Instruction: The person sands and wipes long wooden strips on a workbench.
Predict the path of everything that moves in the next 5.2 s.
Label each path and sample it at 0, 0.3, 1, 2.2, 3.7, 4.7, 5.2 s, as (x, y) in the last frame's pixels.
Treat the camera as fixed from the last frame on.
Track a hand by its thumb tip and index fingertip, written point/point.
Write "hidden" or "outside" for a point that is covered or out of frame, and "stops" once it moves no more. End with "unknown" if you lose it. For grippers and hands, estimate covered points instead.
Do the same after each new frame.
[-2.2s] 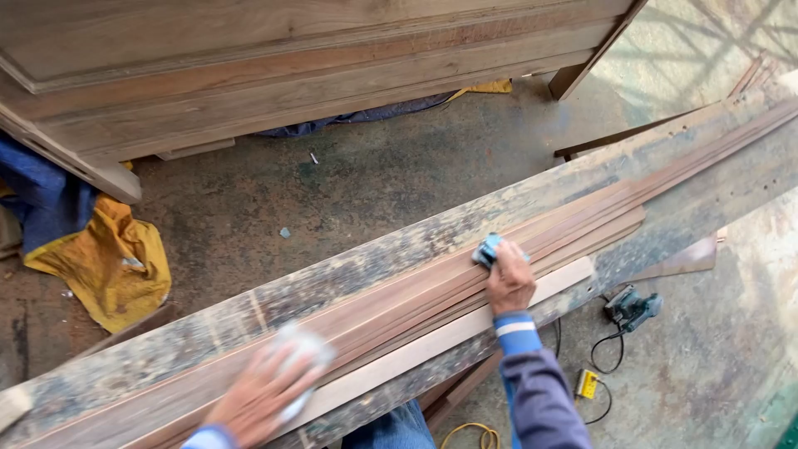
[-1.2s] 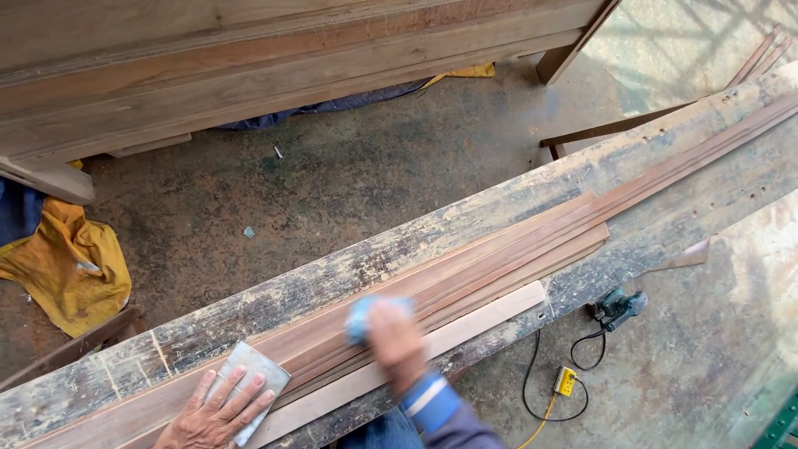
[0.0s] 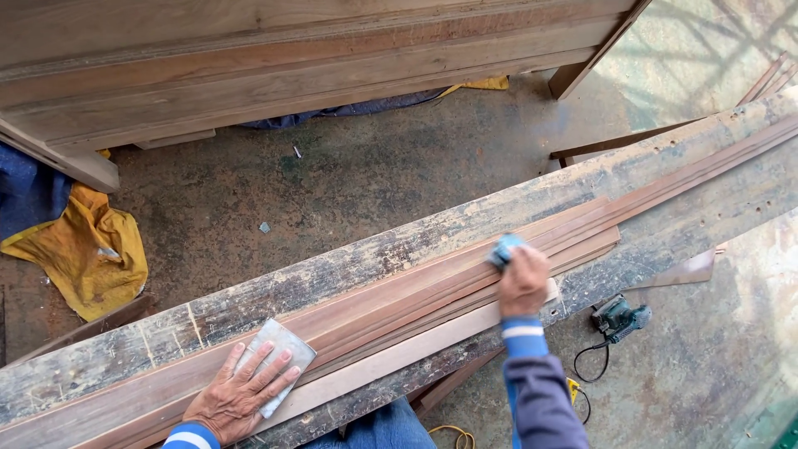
folded blue sandpaper: (509, 252) (385, 313) (478, 266) (404, 293) (576, 209) (439, 282) (446, 280)
grey-white sandpaper sheet: (276, 363) (273, 362) (273, 360) (270, 364) (336, 333) (268, 364) (273, 365)
left hand: (277, 397)/(297, 367) (274, 400)/(295, 368) (274, 397)/(295, 366) (273, 398)/(293, 368) (339, 362)/(362, 332) (299, 381)/(289, 351) (302, 378)/(291, 350)
right hand: (488, 254)/(483, 262) (385, 316)/(383, 303) (465, 273)/(464, 268) (399, 298)/(400, 288) (577, 215)/(575, 204) (439, 297)/(435, 279) (449, 292)/(436, 279)

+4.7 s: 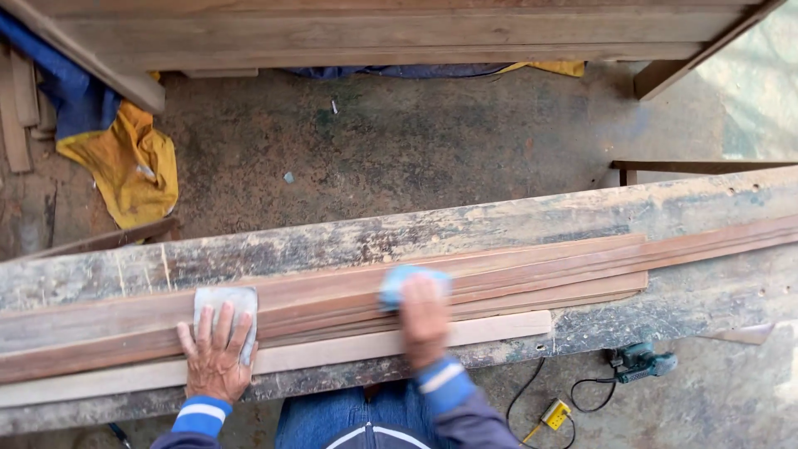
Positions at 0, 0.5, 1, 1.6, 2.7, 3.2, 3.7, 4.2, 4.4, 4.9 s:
folded blue sandpaper: (413, 287) (420, 287) (510, 273) (579, 259) (565, 261) (477, 281) (274, 317) (96, 345) (170, 327) (34, 365)
grey-white sandpaper sheet: (226, 322) (227, 326) (227, 326) (224, 323) (222, 322) (223, 324) (172, 337) outside outside outside
left hand: (255, 345)/(247, 315) (255, 344)/(246, 316) (256, 347)/(247, 318) (257, 344)/(246, 315) (254, 343)/(242, 312) (252, 347)/(241, 316) (194, 363)/(188, 331) outside outside outside
right hand: (410, 302)/(409, 283) (420, 300)/(408, 284) (485, 287)/(490, 272) (576, 267)/(572, 254) (552, 265)/(548, 254) (461, 294)/(473, 277) (284, 336)/(261, 314) (104, 357)/(81, 343) (180, 337)/(159, 325) (57, 372)/(10, 364)

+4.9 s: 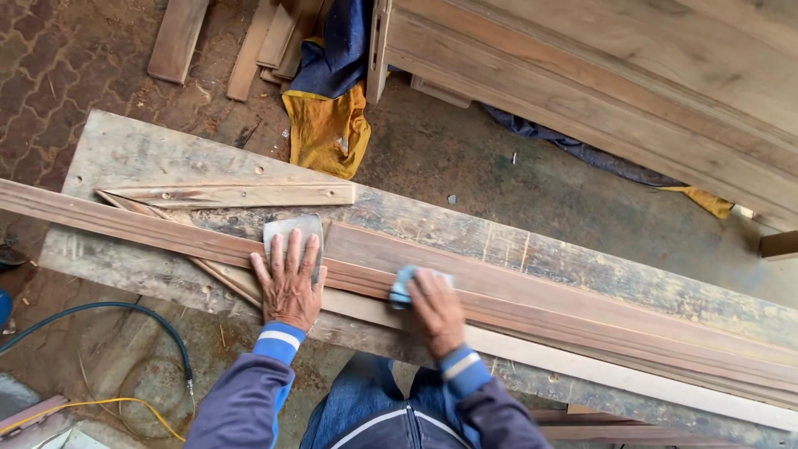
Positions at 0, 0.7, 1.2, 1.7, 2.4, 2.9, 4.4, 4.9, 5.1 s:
folded blue sandpaper: (416, 287) (446, 304) (401, 284) (390, 279) (308, 249) (356, 262) (480, 277) (415, 275) (305, 255)
grey-white sandpaper sheet: (294, 249) (293, 245) (295, 243) (293, 248) (202, 235) stops
left hand: (323, 269)/(314, 236) (324, 265)/(312, 232) (326, 265)/(314, 231) (325, 268)/(314, 235) (222, 259)/(217, 225) stops
right hand: (422, 300)/(409, 279) (448, 319)/(440, 296) (406, 304)/(393, 282) (398, 298)/(385, 276) (306, 268)/(300, 246) (351, 277)/(349, 261) (479, 272)/(477, 274) (411, 287)/(410, 266) (309, 263)/(300, 244)

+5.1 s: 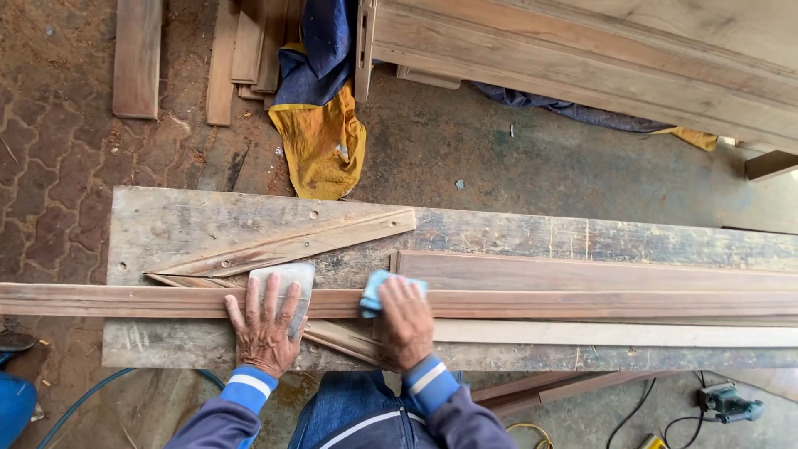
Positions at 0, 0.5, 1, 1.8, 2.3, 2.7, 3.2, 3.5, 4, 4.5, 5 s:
folded blue sandpaper: (389, 293) (440, 291) (356, 294) (344, 297) (294, 293) (362, 295) (426, 300) (311, 293) (417, 294) (538, 290) (342, 294)
grey-white sandpaper sheet: (282, 297) (284, 300) (244, 297) (245, 297) (246, 294) (245, 294) (247, 291) (242, 292) (239, 288) (238, 290) (243, 293)
left hand: (306, 319)/(298, 286) (305, 318)/(296, 286) (262, 314)/(239, 283) stops
right hand: (393, 301)/(383, 284) (433, 307)/(436, 288) (378, 308)/(348, 289) (360, 309)/(329, 295) (315, 301)/(280, 288) (376, 305)/(351, 291) (435, 308)/(415, 293) (327, 305)/(303, 288) (421, 310)/(411, 287) (542, 304)/(535, 285) (357, 308)/(331, 290)

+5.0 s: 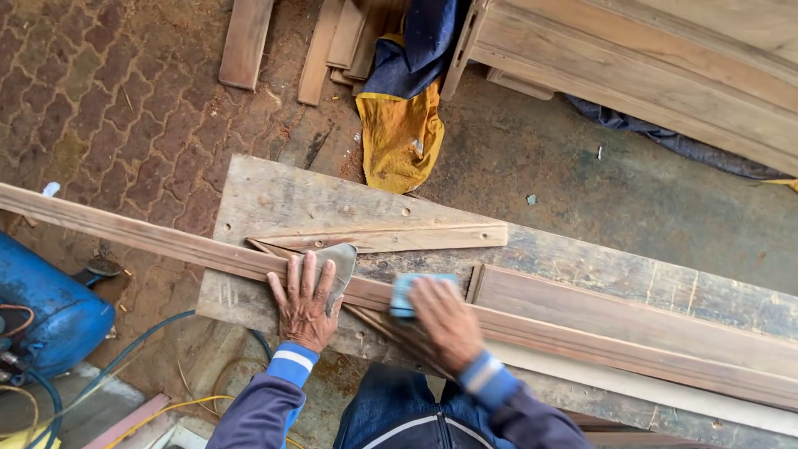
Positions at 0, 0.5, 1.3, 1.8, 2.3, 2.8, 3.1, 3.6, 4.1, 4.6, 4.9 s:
folded blue sandpaper: (420, 294) (407, 302) (372, 293) (389, 296) (546, 339) (683, 345) (727, 352) (730, 351) (727, 349) (567, 329) (560, 322)
grey-white sandpaper sheet: (328, 273) (328, 275) (331, 273) (334, 273) (331, 274) (320, 264) (545, 321) (568, 331) (504, 283) stops
left hand: (341, 295)/(329, 263) (341, 296)/(330, 263) (344, 295)/(332, 263) (346, 297)/(334, 263) (345, 299)/(335, 266) (331, 292)/(325, 258) (514, 334)/(566, 326) (534, 342)/(590, 343) (491, 307)/(515, 284) (485, 309)/(515, 283) (476, 304)/(517, 284)
right hand: (431, 310)/(412, 288) (415, 321)/(394, 300) (390, 311)/(366, 291) (403, 313)/(380, 294) (553, 355)/(540, 331) (683, 356)/(694, 339) (723, 360)/(739, 345) (722, 362)/(738, 346) (722, 361)/(737, 343) (565, 344)/(566, 320) (561, 336)/(568, 315)

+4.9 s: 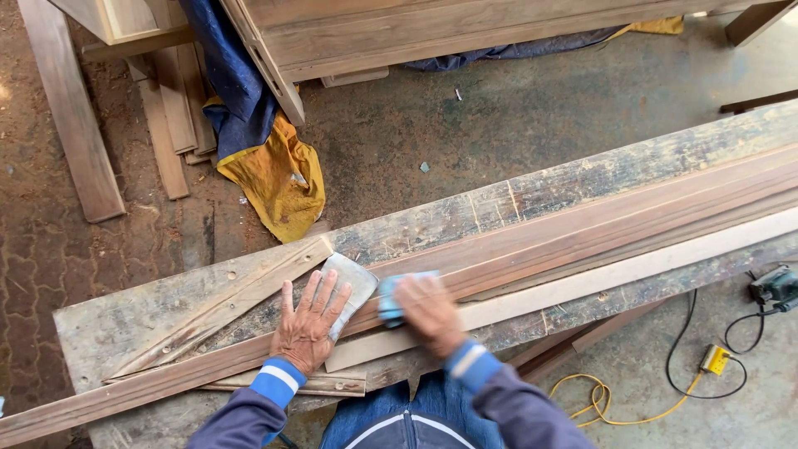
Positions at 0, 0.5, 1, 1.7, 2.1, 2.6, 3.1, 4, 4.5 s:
folded blue sandpaper: (404, 297) (545, 241) (672, 195) outside outside (792, 154) (742, 180) (661, 213) (660, 213)
grey-white sandpaper sheet: (343, 292) (344, 288) (440, 263) (570, 230) (549, 235) (549, 237) (567, 233) (532, 252) (479, 271)
right hand: (416, 306)/(404, 288) (540, 252)/(542, 236) (665, 202)/(670, 187) (774, 154)/(783, 165) (779, 152)/(774, 161) (774, 151)/(765, 161) (738, 176)/(739, 177) (662, 207)/(671, 206) (652, 211)/(652, 215)

